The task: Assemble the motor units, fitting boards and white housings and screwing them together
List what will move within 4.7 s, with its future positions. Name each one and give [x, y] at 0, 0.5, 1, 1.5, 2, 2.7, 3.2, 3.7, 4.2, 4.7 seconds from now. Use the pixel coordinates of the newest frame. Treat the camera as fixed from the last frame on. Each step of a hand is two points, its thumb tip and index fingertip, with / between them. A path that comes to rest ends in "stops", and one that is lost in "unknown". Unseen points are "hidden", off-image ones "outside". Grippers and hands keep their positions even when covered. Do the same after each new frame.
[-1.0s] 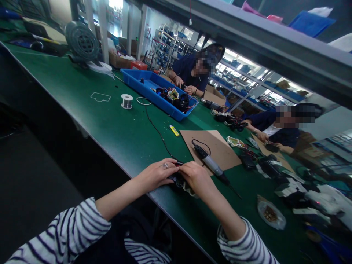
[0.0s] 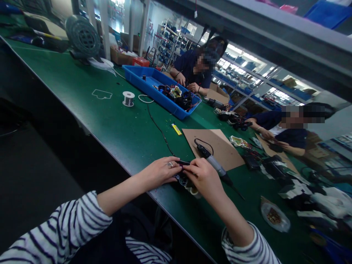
black motor unit: [181, 174] [181, 175] [181, 176] [181, 176] [182, 177] [184, 174] [185, 175] [182, 174] [177, 177] [169, 172]
white housing with circuit board: [191, 188] [191, 188] [191, 188] [191, 188] [191, 188] [202, 182] [199, 171] [189, 172] [186, 176] [184, 177]
left hand: [176, 181]/[182, 170] [176, 184]/[182, 173] [176, 184]/[182, 173] [175, 183]/[182, 172] [177, 175]/[183, 170] [177, 175]/[183, 170] [180, 176]/[189, 171] [182, 178]/[187, 176] [179, 189]/[183, 182] [176, 185]/[176, 166]
right hand: [184, 170]/[183, 168] [184, 173]/[182, 170] [184, 173]/[181, 174] [182, 173]/[182, 173] [189, 168]/[186, 165] [193, 191]/[204, 172] [202, 185]/[197, 161] [192, 186]/[192, 161] [189, 189]/[188, 163] [187, 191]/[186, 164]

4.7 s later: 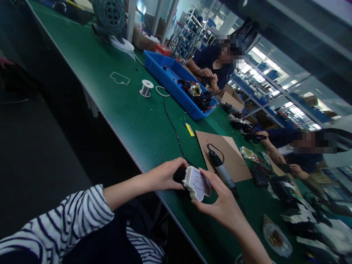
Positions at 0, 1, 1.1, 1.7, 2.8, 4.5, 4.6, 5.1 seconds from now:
black motor unit: [180, 175] [179, 174] [180, 174] [179, 177] [200, 192] [193, 196] [193, 197] [190, 195]
white housing with circuit board: [197, 183] [196, 183] [196, 184] [193, 186] [205, 219] hidden hidden hidden
left hand: [186, 190]/[189, 169] [185, 189]/[187, 169] [185, 189]/[187, 169] [188, 197]/[186, 161] [199, 218]/[194, 185] [187, 198]/[195, 188] [187, 198]/[195, 189] [182, 198]/[192, 186]
right hand: [196, 198]/[199, 170] [189, 197]/[197, 170] [189, 197]/[197, 170] [189, 195]/[199, 174] [214, 197]/[208, 185] [296, 242]/[285, 226] [287, 228]/[276, 220] [263, 224]/[266, 226]

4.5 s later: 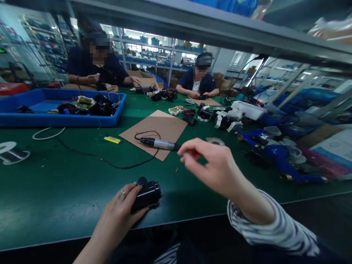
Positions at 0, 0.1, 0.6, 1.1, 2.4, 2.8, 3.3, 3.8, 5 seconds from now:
grey and black electric screwdriver: [159, 144] [159, 144] [159, 144] [159, 144] [158, 143] [161, 130] [207, 125] [193, 130] [190, 165]
right hand: [191, 159]/[186, 155] [209, 141]/[205, 142] [209, 147]/[212, 147] [209, 147]/[211, 147] [166, 151]/[162, 140] [167, 142]/[163, 131] [191, 132]/[193, 123] [175, 143]/[175, 130] [182, 172]/[182, 150]

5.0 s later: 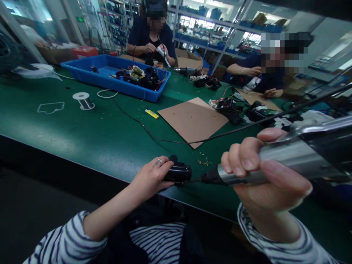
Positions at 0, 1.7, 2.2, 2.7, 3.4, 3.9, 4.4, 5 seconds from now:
black motor unit: [177, 172] [178, 172] [180, 170] [184, 170] [172, 167] [175, 168] [174, 170] [172, 166]
grey and black electric screwdriver: hidden hidden [298, 135] [284, 128] hidden [163, 113] [151, 117] [250, 113]
left hand: [170, 181]/[173, 165] [171, 180]/[174, 164] [177, 182]/[179, 160] [192, 177]/[195, 174] [201, 189]/[200, 173] [195, 178]/[198, 165] [195, 178]/[199, 166] [196, 179]/[196, 164]
right hand: [265, 163]/[267, 139] [285, 150]/[291, 127] [238, 142]/[247, 129] unknown

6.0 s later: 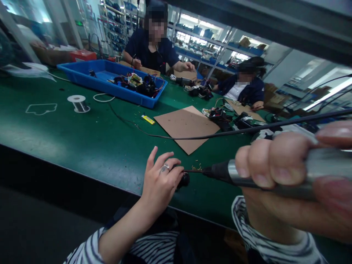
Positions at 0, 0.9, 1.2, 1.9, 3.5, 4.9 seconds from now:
black motor unit: [183, 179] [177, 177] [178, 176] [177, 175] [171, 180] [171, 179]
white housing with circuit board: hidden hidden hidden hidden [154, 180] [165, 190]
grey and black electric screwdriver: hidden [233, 108] [229, 109] [247, 120] hidden [188, 92]
left hand: [183, 170]/[185, 169] [179, 184]/[179, 167] [179, 184]/[179, 167] [178, 184]/[178, 168] [167, 186]/[161, 161] [160, 182]/[167, 167]

